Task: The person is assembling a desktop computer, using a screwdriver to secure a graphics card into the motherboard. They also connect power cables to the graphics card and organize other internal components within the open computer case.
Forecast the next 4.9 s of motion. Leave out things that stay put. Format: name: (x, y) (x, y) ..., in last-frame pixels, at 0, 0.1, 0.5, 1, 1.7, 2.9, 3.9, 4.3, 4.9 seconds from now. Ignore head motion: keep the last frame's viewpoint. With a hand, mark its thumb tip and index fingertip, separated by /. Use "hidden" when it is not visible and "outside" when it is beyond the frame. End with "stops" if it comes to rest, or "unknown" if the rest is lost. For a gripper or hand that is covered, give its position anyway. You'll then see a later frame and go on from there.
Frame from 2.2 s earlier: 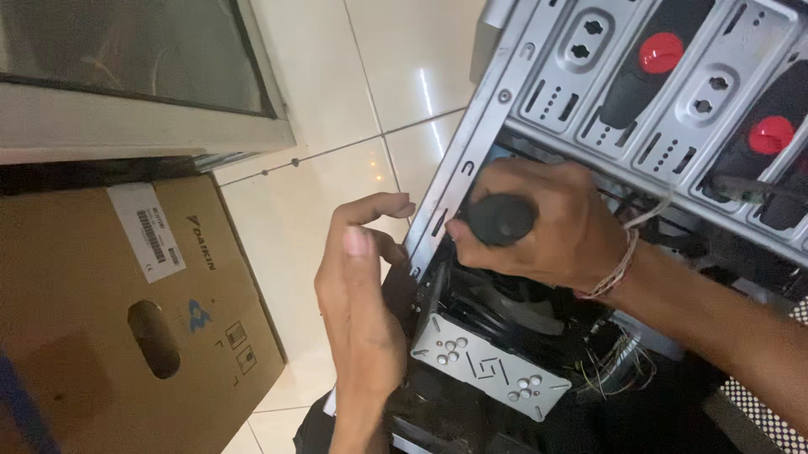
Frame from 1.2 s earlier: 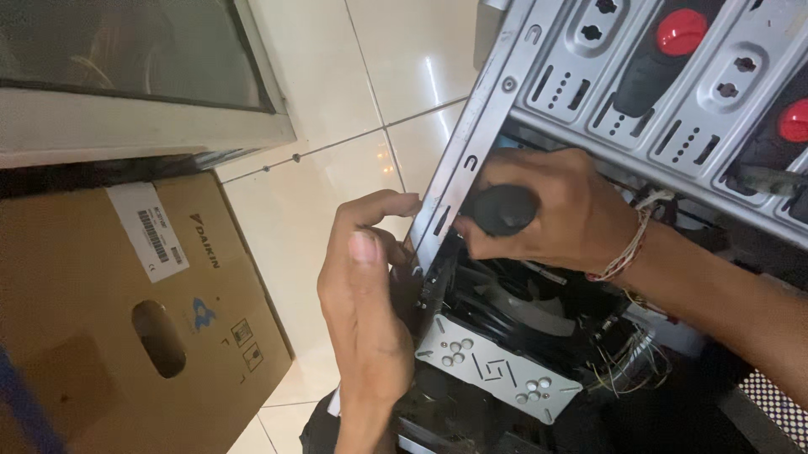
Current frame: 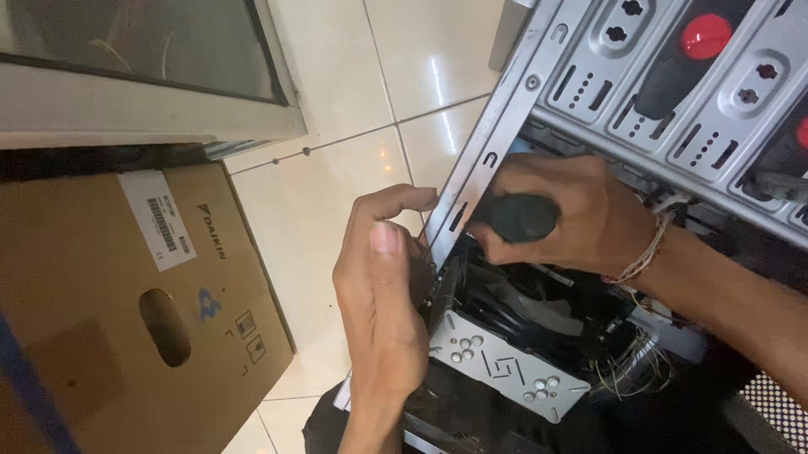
dark green-handled screwdriver: (519, 217) (517, 224) (516, 221) (523, 210) (511, 208) hidden (485, 221) (505, 214) (516, 198)
right hand: (476, 232)/(497, 218) (482, 255)/(485, 226) (494, 247)/(460, 206) (493, 233)/(464, 201) (484, 234)/(466, 210) (512, 256)/(482, 200) (464, 228)/(495, 222) (494, 241)/(500, 198) (499, 228)/(521, 171)

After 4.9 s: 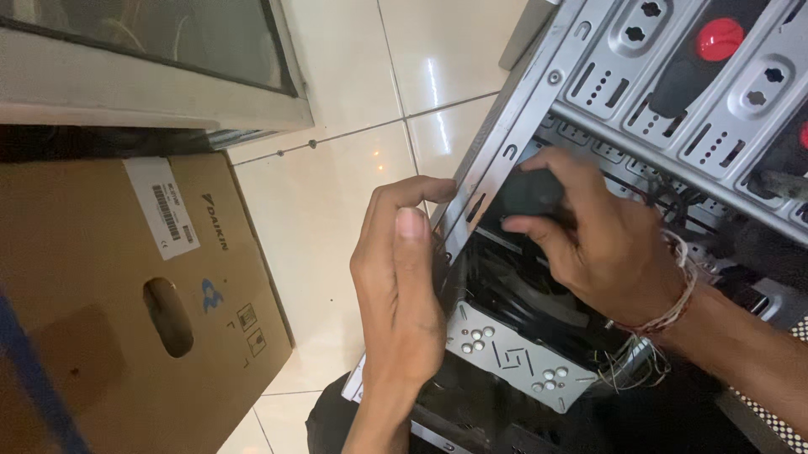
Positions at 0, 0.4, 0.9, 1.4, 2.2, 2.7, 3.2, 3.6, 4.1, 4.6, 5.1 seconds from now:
dark green-handled screwdriver: (529, 194) (529, 192) (529, 191) (526, 193) (525, 197) (519, 217) (525, 214) (527, 213) (525, 214) (512, 221) (518, 227)
right hand: (510, 224)/(535, 169) (506, 225)/(534, 164) (508, 223)/(535, 160) (504, 224)/(531, 165) (497, 232)/(532, 164) (512, 233)/(516, 194) (524, 235)/(517, 183) (526, 236)/(519, 185) (527, 238)/(516, 185) (532, 240)/(502, 224) (510, 268)/(530, 192)

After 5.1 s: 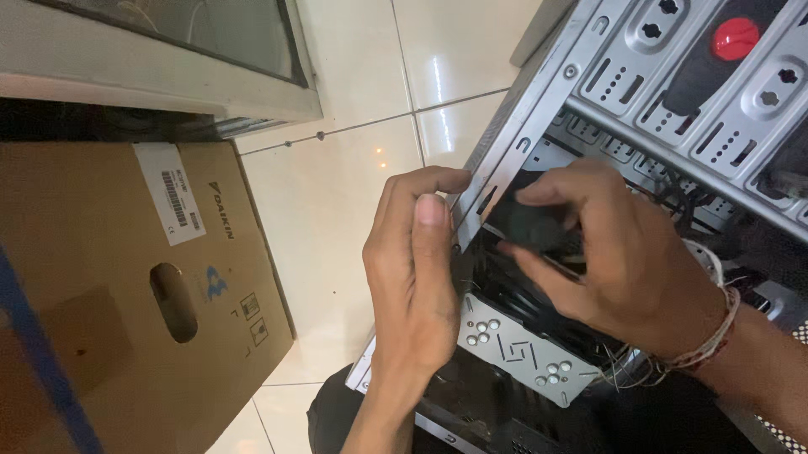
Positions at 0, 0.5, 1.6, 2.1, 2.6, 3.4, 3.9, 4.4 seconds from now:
dark green-handled screwdriver: (528, 222) (509, 231) (531, 237) (523, 235) (515, 251) (540, 211) (572, 193) (563, 182)
left hand: (421, 203)/(468, 185) (517, 245)/(516, 204) (568, 278)/(537, 235) (524, 273)/(572, 257) (598, 303)/(514, 249) (500, 256)/(471, 192) (419, 212)/(451, 187) (414, 207)/(450, 186)
right hand: (517, 263)/(541, 188) (517, 249)/(514, 207) (533, 265)/(517, 196) (542, 248)/(506, 216) (524, 272)/(513, 213) (538, 243)/(544, 183) (570, 217)/(580, 164) (564, 205)/(571, 161)

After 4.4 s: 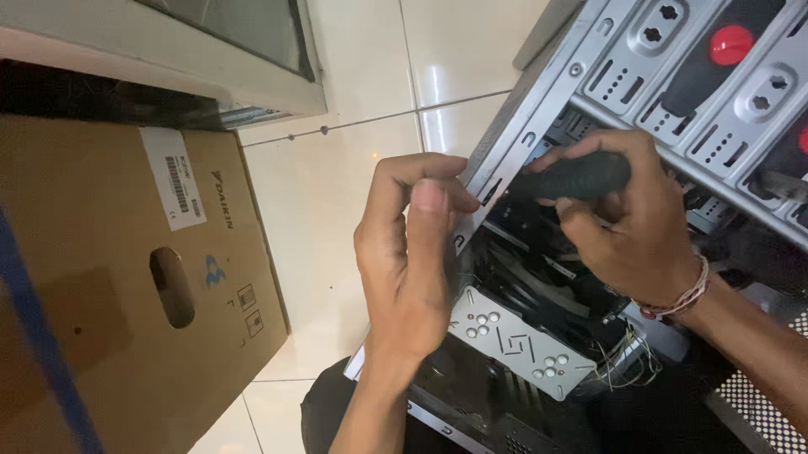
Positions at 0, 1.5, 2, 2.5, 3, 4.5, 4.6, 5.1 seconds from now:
dark green-handled screwdriver: (564, 179) (569, 177) (552, 188) (616, 188) (724, 242) (732, 326) (567, 339) (533, 351)
small metal screw: hidden hidden hidden (491, 214) (484, 275) (315, 282) (318, 263) (414, 225)
left hand: (429, 187)/(461, 172) (443, 188)/(480, 179) (445, 186)/(481, 178) (446, 188)/(482, 180) (440, 191)/(583, 220) (276, 229)/(330, 296) (279, 213)/(331, 278) (476, 247)/(429, 255)
right hand: (565, 202)/(573, 158) (558, 199)/(579, 149) (539, 213)/(558, 162) (621, 195)/(644, 149) outside/(794, 187) (658, 333)/(679, 277) (509, 377)/(554, 275) (495, 357)/(555, 292)

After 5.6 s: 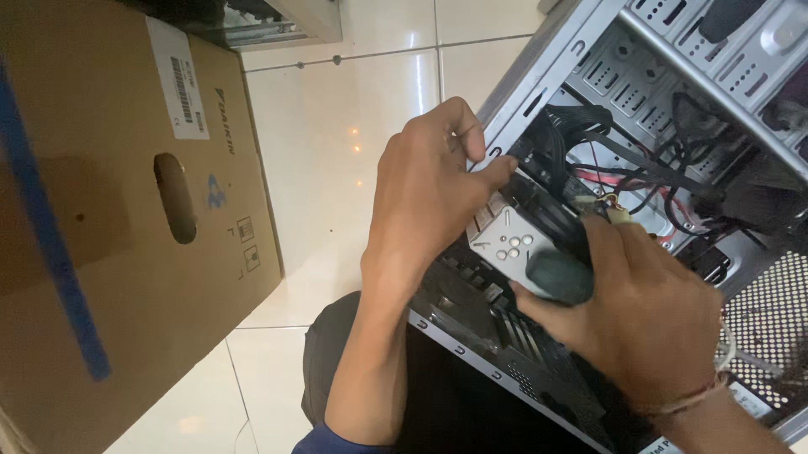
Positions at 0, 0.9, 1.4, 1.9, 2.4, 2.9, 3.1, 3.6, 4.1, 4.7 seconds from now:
dark green-handled screwdriver: (559, 275) (557, 262) (621, 289) (700, 289) (681, 297) (741, 282) (699, 275) (661, 267) (660, 268) (654, 271)
motherboard with silver tower cooler: (540, 262) (541, 250) (589, 269) (634, 263) (626, 266) (666, 247) (640, 234) (621, 227) (619, 225) (625, 239)
left hand: (507, 167)/(469, 166) (513, 160)/(468, 166) (521, 163)/(469, 166) (522, 160)/(469, 167) (557, 154)/(489, 174) (537, 224)/(541, 229) (505, 258)/(504, 253) (535, 321)/(529, 276) (533, 311)/(523, 320) (602, 259)/(607, 181)
right hand: (515, 279)/(587, 221) (515, 273)/(587, 207) (574, 303)/(666, 252) (633, 309)/(728, 235) (612, 320)/(715, 236) (636, 297)/(754, 229) (606, 281)/(658, 256) (597, 277)/(712, 212) (602, 276)/(703, 220) (586, 305)/(690, 205)

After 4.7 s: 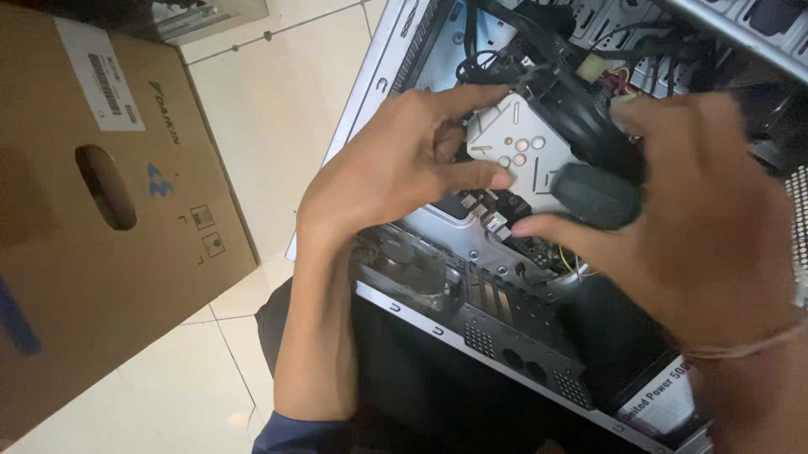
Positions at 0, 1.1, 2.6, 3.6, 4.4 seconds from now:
dark green-handled screwdriver: (595, 195) (481, 245) (489, 246) (483, 256) (482, 254)
motherboard with silver tower cooler: (537, 158) (542, 180) stops
small metal screw: hidden hidden (333, 108) (340, 117) (348, 120)
left hand: (511, 183)/(513, 97) (272, 17)/(350, 5) (302, 18)/(392, 6) (314, 30)/(392, 16) (323, 32)/(402, 20)
right hand: (529, 247)/(622, 111) (463, 267)/(475, 221) (473, 265)/(493, 223) (467, 276)/(481, 238) (468, 274)/(479, 236)

